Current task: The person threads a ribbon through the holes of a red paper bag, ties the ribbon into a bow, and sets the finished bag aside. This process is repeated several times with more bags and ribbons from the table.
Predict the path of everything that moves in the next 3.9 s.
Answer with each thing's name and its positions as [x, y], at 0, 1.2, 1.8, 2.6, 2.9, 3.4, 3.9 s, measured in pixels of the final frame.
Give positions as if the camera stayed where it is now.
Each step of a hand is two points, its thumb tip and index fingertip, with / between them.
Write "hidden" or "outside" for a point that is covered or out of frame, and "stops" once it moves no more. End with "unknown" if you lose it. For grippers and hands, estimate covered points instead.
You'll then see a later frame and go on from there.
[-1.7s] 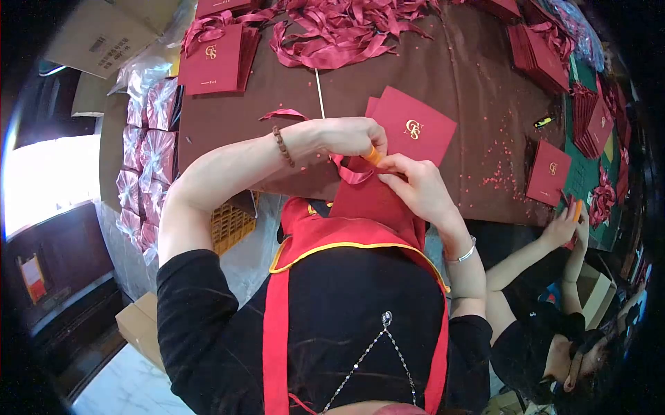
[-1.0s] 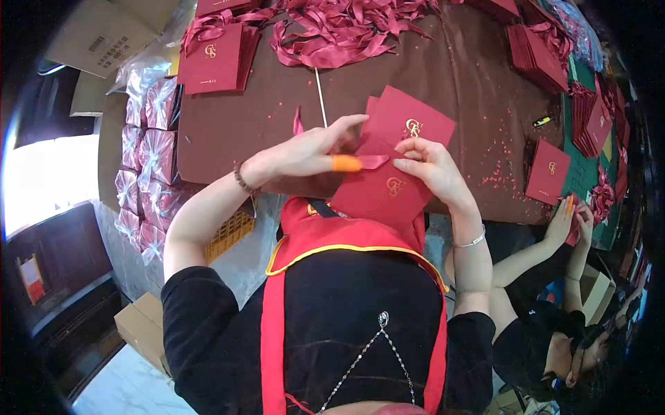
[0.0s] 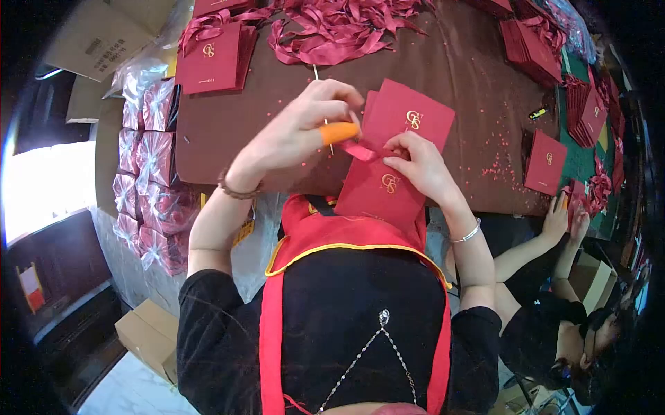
red paper bag with gold logo: [380, 187] [388, 184] [395, 193] [395, 199] stops
red satin ribbon: [359, 150] [396, 141] [337, 155] [338, 158] [335, 162] stops
left hand: [347, 134]/[354, 131] [381, 145]/[388, 126] [393, 172]/[392, 165] [393, 174]/[390, 169] [392, 173]/[389, 168] [397, 178]/[395, 173] [396, 179]/[395, 174]
right hand: [388, 162]/[390, 148] [420, 172]/[422, 168] [416, 176]/[418, 165] [415, 174]/[410, 167] [416, 174]/[411, 166] [418, 174]/[410, 169] [415, 182]/[410, 169]

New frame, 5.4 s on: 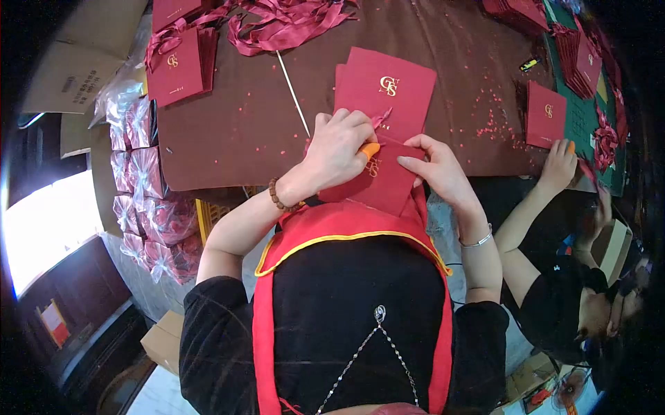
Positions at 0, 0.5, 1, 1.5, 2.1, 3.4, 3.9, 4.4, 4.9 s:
red paper bag with gold logo: [372, 174] [381, 186] [386, 187] [381, 186] [378, 184] [381, 186] [372, 176] [369, 168] [359, 160]
red satin ribbon: [312, 147] [310, 146] [312, 145] [308, 149] [305, 151] [310, 148] [380, 127] [376, 113] [359, 105]
left hand: [368, 148]/[369, 143] [381, 154]/[380, 149] [383, 155]/[381, 150] [376, 155]/[375, 150] [369, 153]/[371, 145] [379, 155]/[376, 150] [360, 139]/[363, 132] [363, 116]/[362, 114] [348, 92]/[349, 90]
right hand: [400, 159]/[399, 148] [399, 159]/[397, 145] [401, 159]/[399, 145] [397, 164]/[391, 147] [397, 161]/[392, 145] [398, 161]/[394, 143] [406, 155]/[401, 152] [399, 146]/[394, 139] [390, 135]/[379, 126]

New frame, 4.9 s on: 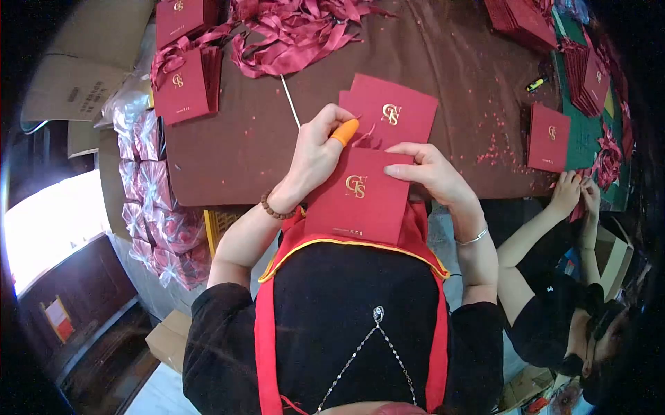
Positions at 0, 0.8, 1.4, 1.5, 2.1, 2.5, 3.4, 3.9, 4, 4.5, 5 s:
red paper bag with gold logo: [357, 193] [372, 159] [374, 161] [373, 162] [372, 168] [370, 172] [379, 174] [376, 166] [376, 166] [373, 169] [355, 166]
red satin ribbon: [359, 138] [308, 118] [305, 120] [305, 119] [305, 125] [305, 130] [314, 125] [306, 125] [306, 125] [297, 142] [343, 177]
left hand: [350, 126]/[350, 122] [368, 126]/[370, 122] [372, 125]/[368, 123] [372, 125]/[368, 123] [371, 129]/[365, 128] [372, 135]/[368, 132] [378, 137]/[376, 134] [379, 140]/[380, 127] [382, 139]/[379, 121] [383, 140]/[365, 123] [369, 136]/[367, 136]
right hand: [388, 171]/[378, 159] [392, 128]/[385, 117] [389, 132]/[384, 119] [389, 132]/[385, 119] [390, 136]/[387, 120] [388, 141]/[385, 126] [393, 144]/[391, 125] [397, 139]/[393, 118] [397, 141]/[393, 120] [396, 145]/[391, 126] [389, 154]/[389, 141]

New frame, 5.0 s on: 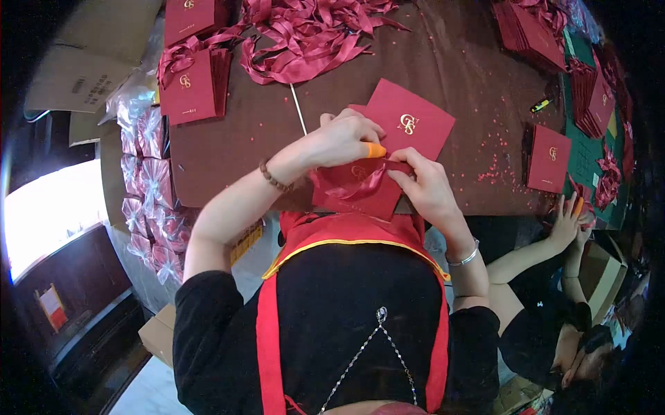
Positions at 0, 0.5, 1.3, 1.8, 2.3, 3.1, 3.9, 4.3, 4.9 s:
red paper bag with gold logo: [359, 183] [357, 187] [358, 190] [356, 190] [356, 193] [374, 152] [375, 185] [376, 185] [382, 178]
red satin ribbon: [347, 192] [347, 192] [350, 195] [343, 199] [373, 117] [405, 73] [398, 124] [399, 124] [412, 119]
red satin ribbon: hidden hidden hidden hidden hidden hidden hidden [339, 54] [276, 95]
left hand: [375, 153]/[373, 152] [377, 159]/[380, 159] [382, 151]/[383, 153] [384, 109]/[381, 135] [379, 74]/[373, 90] [384, 152]/[397, 135] [359, 156]/[364, 149] [336, 67]/[333, 51] [315, 125]/[314, 102]
right hand: [394, 173]/[395, 159] [393, 177]/[394, 167] [387, 177]/[392, 161] [384, 181]/[387, 169] [380, 191]/[383, 176] [423, 151]/[430, 132] [395, 155]/[400, 145] [388, 156]/[400, 144] [396, 147]/[402, 135]

